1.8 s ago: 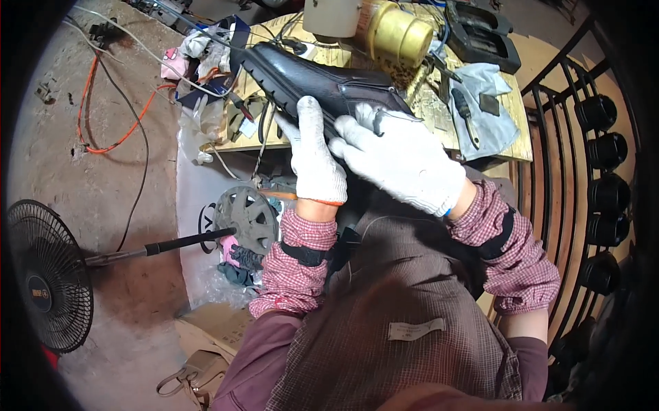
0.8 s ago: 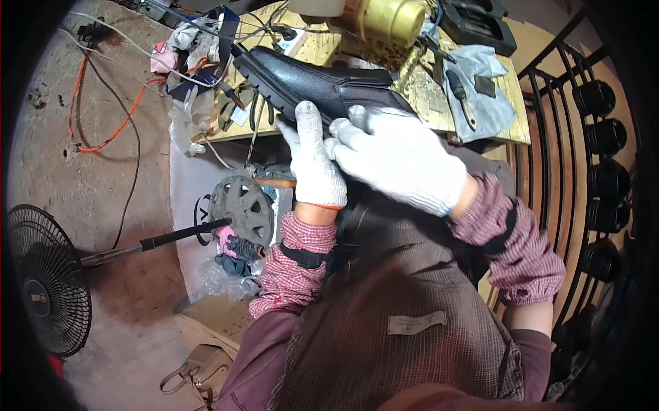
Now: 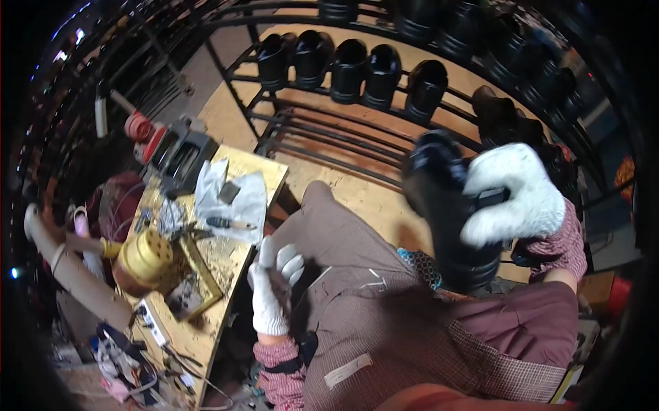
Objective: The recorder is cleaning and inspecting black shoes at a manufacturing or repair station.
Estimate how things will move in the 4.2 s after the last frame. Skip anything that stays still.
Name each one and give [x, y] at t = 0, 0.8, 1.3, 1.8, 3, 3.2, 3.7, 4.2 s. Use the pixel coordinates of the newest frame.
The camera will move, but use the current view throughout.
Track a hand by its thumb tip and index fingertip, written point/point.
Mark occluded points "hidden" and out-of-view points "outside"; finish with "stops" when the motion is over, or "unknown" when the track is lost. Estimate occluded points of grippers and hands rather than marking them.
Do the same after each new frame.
black leather shoe: [425, 88] [399, 134] [220, 328] [172, 313] [142, 324] [153, 329] [171, 339] [193, 334]
left hand: [251, 263]/[271, 240] [226, 308]/[239, 279] [206, 359]/[207, 319] [153, 354]/[153, 326] [114, 338]/[124, 351] [124, 346]/[141, 352] [151, 372]/[155, 361] [189, 337]/[182, 316]
right hand: [461, 240]/[465, 198] [388, 128]/[399, 116] [308, 332]/[267, 315] [315, 275]/[296, 245] [269, 269]/[234, 259] [238, 291]/[199, 289] [275, 288]/[270, 289] [241, 212]/[217, 199]

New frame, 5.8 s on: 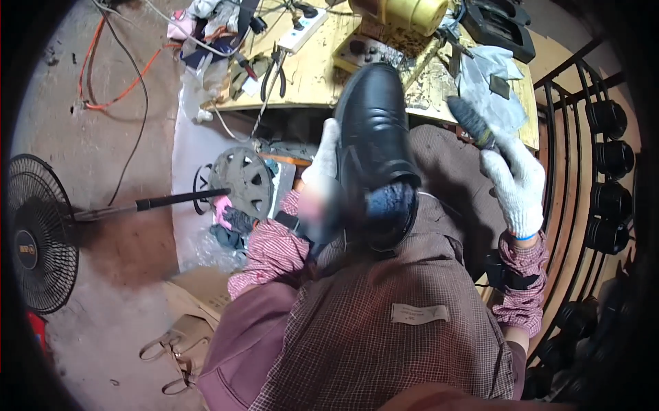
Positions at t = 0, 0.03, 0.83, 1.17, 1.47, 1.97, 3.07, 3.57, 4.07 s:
black leather shoe: [376, 154] [377, 164] [393, 186] [343, 154] [305, 145] [307, 141] [290, 95] [347, 157] [365, 145]
dark brush with pale handle: [477, 128] [470, 137] [421, 202] [494, 119] [387, 181] [407, 176] [456, 84] [467, 89] [467, 89]
pale gray plastic bag: [492, 92] [492, 92] [492, 92] [492, 92] [492, 92] [492, 92] [492, 92] [477, 84] [481, 69]
left hand: [332, 120]/[379, 125] [339, 123]/[382, 130] [368, 138]/[403, 145] [315, 134]/[359, 128] [315, 130]/[335, 115] [303, 124]/[316, 106] [323, 88]/[318, 66] [317, 147]/[343, 141] [315, 188]/[323, 169]
right hand: [487, 155]/[488, 130] [478, 164]/[480, 135] [442, 209]/[447, 180] [502, 142]/[499, 132] [406, 204]/[405, 181] [426, 198]/[427, 184] [463, 103]/[468, 78] [490, 96]/[502, 73] [527, 53]/[539, 35]

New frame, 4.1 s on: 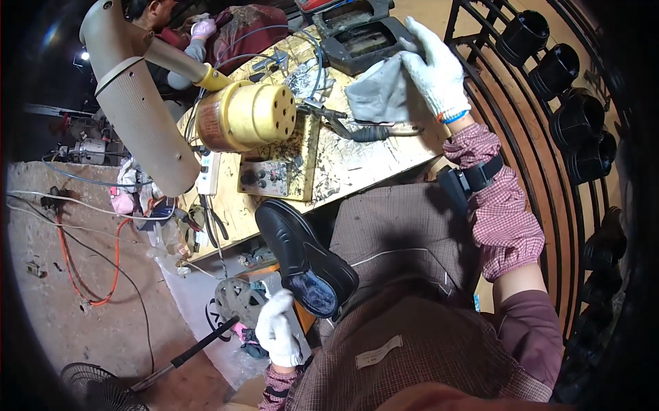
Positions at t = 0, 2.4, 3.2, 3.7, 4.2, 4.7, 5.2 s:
black leather shoe: [305, 257] [324, 273] [324, 271] [318, 282] [436, 240] [569, 221] [602, 207]
pale gray plastic bag: [383, 92] hidden hidden hidden [404, 90] stops
thin pink tool: hidden [368, 260] [382, 247] [385, 123] stops
left hand: [281, 315]/[283, 293] [315, 272]/[324, 260] [316, 272]/[328, 262] [297, 289]/[309, 269] [400, 313]/[409, 293] [380, 312]/[391, 279] [356, 279]/[359, 254]
right hand: [408, 56]/[409, 25] [374, 274]/[379, 264] [379, 262]/[384, 258] [384, 127]/[382, 109] [451, 308]/[435, 234] [558, 239]/[544, 210] [577, 193]/[582, 175]

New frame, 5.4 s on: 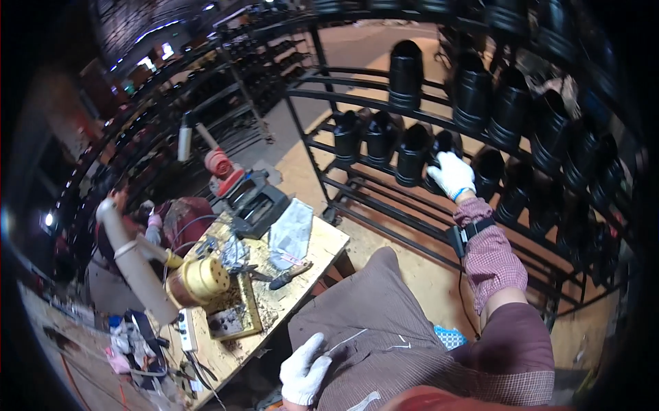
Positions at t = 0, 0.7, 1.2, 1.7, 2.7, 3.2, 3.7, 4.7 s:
black leather shoe: [444, 156] [258, 360] [208, 334] [213, 343] [176, 333] [196, 352] [177, 339] [228, 366]
left hand: [325, 358]/[316, 338] [235, 384]/[260, 345] [186, 355]/[196, 331] [201, 342]/[218, 314] [160, 336]/[166, 354] [181, 359]/[186, 371] [158, 342]/[168, 357] [202, 385]/[213, 357]
right hand: [430, 172]/[438, 158] [334, 380]/[296, 370] [359, 339]/[340, 320] [353, 336]/[329, 320] [298, 322]/[268, 313] [312, 354]/[307, 354] [365, 323]/[347, 319] [344, 342]/[326, 339]

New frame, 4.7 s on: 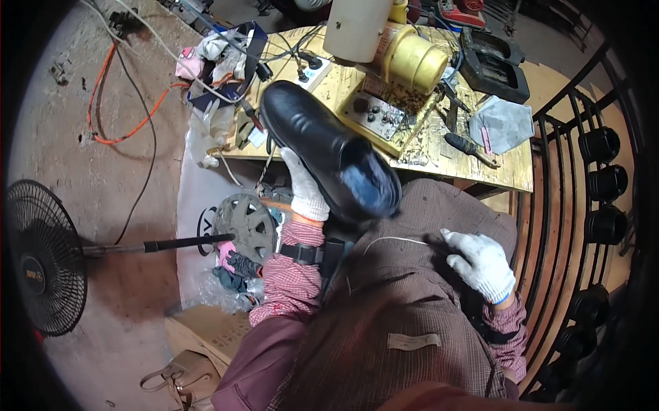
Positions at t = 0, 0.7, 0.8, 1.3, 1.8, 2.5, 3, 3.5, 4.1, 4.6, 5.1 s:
black leather shoe: [329, 152] [337, 164] [388, 180] [595, 307] [599, 287] [602, 268] stops
black leather shoe: [605, 225] [605, 225] [605, 225] [605, 225] [605, 225] [390, 186] [344, 107] [319, 171] [329, 171] [331, 124] [319, 77]
left hand: [279, 147]/[319, 128] [297, 155]/[347, 134] [323, 184]/[383, 160] [447, 191]/[455, 181] [421, 189]/[426, 177] [328, 178]/[383, 164] [283, 111]/[322, 95] [266, 181]/[295, 164] [274, 178]/[306, 162] [285, 115]/[315, 105] [287, 68]/[273, 76]
right hand: [452, 261]/[446, 240] [439, 265]/[435, 228] [426, 273]/[418, 249] [544, 321]/[564, 321] [609, 229]/[623, 223] [432, 288]/[436, 244] [463, 248]/[474, 212] [374, 131]/[365, 99] [361, 110]/[357, 102] [439, 150]/[436, 126] [511, 221]/[515, 201]

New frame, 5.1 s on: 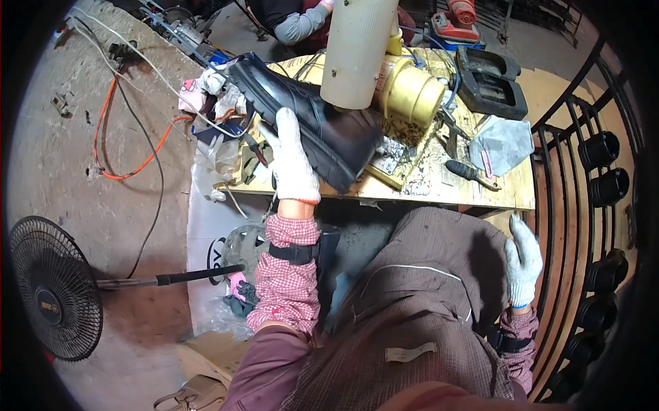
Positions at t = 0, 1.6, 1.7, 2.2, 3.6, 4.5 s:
black leather shoe: [314, 121] [332, 159] [330, 160] [349, 198] [612, 233] [612, 233]
black leather shoe: [608, 187] [608, 187] [608, 187] hidden [606, 191] [360, 190]
left hand: [282, 114]/[270, 118] [311, 157]/[338, 136] [290, 164]/[324, 138] [290, 209]/[328, 175] [405, 204]/[419, 198] [308, 185]/[351, 165]
right hand: [511, 242]/[514, 222] [477, 287]/[476, 262] [467, 280]/[466, 252] [422, 272]/[466, 224] [608, 183]/[620, 179] [454, 308]/[464, 267]

